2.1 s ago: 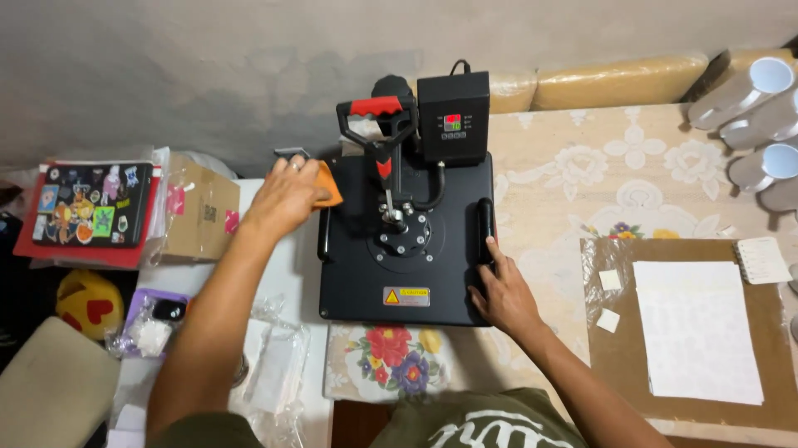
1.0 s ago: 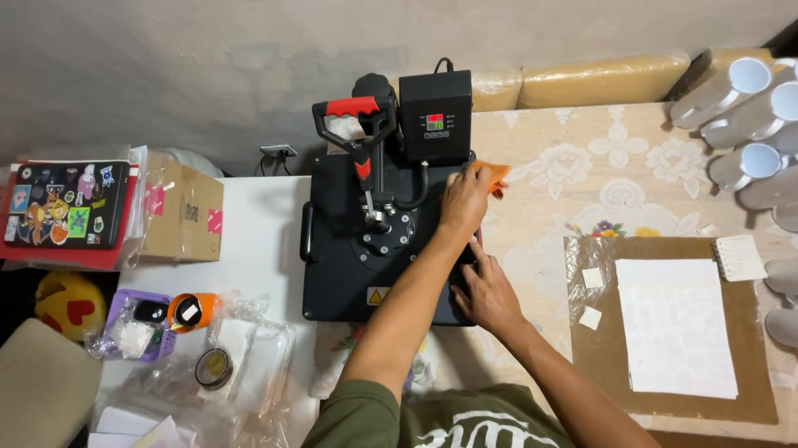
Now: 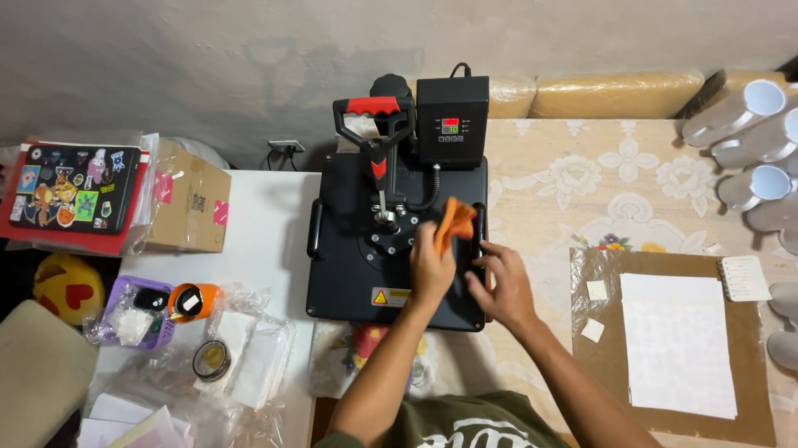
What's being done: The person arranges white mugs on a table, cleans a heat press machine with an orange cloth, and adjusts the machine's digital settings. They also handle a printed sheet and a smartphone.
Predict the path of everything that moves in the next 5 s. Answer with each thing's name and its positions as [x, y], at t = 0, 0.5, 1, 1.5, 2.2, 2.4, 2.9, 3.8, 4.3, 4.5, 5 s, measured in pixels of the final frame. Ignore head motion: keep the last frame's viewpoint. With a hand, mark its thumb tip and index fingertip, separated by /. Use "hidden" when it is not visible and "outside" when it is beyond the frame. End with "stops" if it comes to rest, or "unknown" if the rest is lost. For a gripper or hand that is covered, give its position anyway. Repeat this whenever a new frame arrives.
orange cloth: [455, 223] [452, 295] [454, 279] [445, 281] stops
left hand: [445, 239]/[441, 223] [439, 307]/[437, 297] [445, 290]/[443, 283] [437, 293]/[432, 284] [436, 289]/[430, 281] stops
right hand: [467, 275]/[474, 263] [453, 158]/[485, 149] [450, 168]/[487, 138] [455, 167]/[487, 140] [450, 167]/[486, 140] [448, 167]/[486, 141] [445, 167]/[486, 141] [441, 175]/[487, 145] [449, 168]/[485, 146] [459, 167]/[485, 143] [445, 174]/[485, 143]

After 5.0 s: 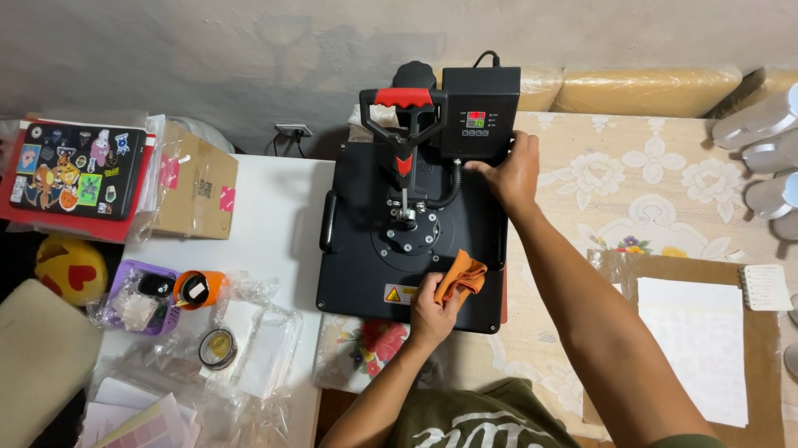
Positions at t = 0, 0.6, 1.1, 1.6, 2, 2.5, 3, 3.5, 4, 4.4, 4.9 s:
orange cloth: [461, 276] [460, 274] [461, 274] [452, 276] [475, 282] [544, 291] [564, 247] [561, 238] stops
left hand: [458, 285]/[450, 281] [455, 284]/[448, 280] [455, 286]/[450, 281] [449, 286]/[442, 283] [479, 281]/[470, 279] [502, 328]/[495, 305] [454, 349]/[451, 343] [428, 336]/[427, 334] [330, 244]/[315, 236] [329, 241]/[318, 236] [343, 247]/[324, 237]
right hand: [466, 167]/[509, 136] [504, 156]/[513, 150] [476, 169]/[514, 151] [516, 163]/[519, 167] [489, 281]/[495, 251] [557, 294]/[569, 278] [576, 241]/[593, 227] [540, 277]/[553, 266] [516, 351]/[525, 339] [517, 357]/[524, 344] [521, 336]/[527, 329]

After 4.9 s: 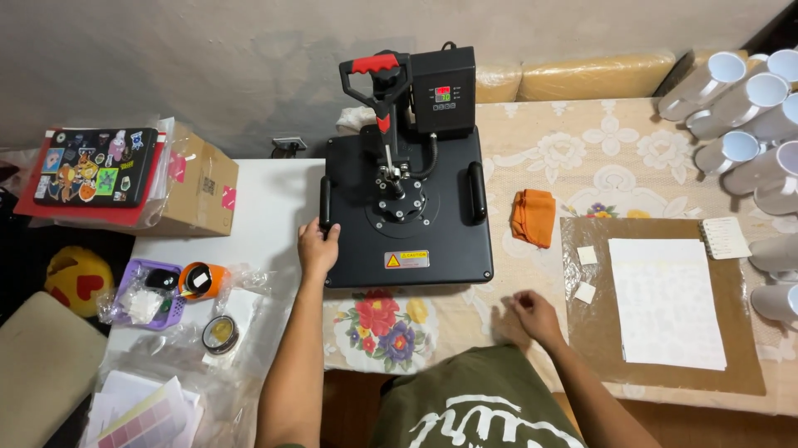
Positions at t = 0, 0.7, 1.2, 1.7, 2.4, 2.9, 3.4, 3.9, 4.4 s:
left hand: [335, 225]/[319, 219] [376, 176]/[348, 149] [418, 45]/[397, 74] [417, 44]/[396, 73] [419, 51]/[395, 71] stops
right hand: [507, 302]/[513, 298] [453, 179]/[465, 151] [443, 155]/[455, 109] [444, 160]/[454, 110] [448, 161]/[453, 110] stops

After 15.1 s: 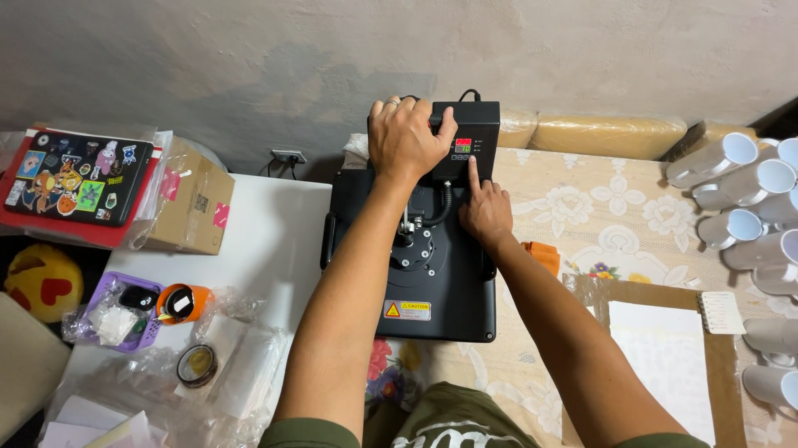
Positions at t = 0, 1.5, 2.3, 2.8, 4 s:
black heat press swing head with red-grip lever: [411, 250] [409, 249] [414, 250] [416, 252] [395, 246]
left hand: [451, 112]/[427, 124] [450, 110]/[426, 122] [452, 103]/[425, 122] [459, 133]/[436, 100] [478, 275]/[464, 263]
right hand: [464, 208]/[472, 158] [462, 203]/[473, 198] [526, 332]/[534, 318] [546, 371]/[548, 364] [534, 390]/[534, 385]

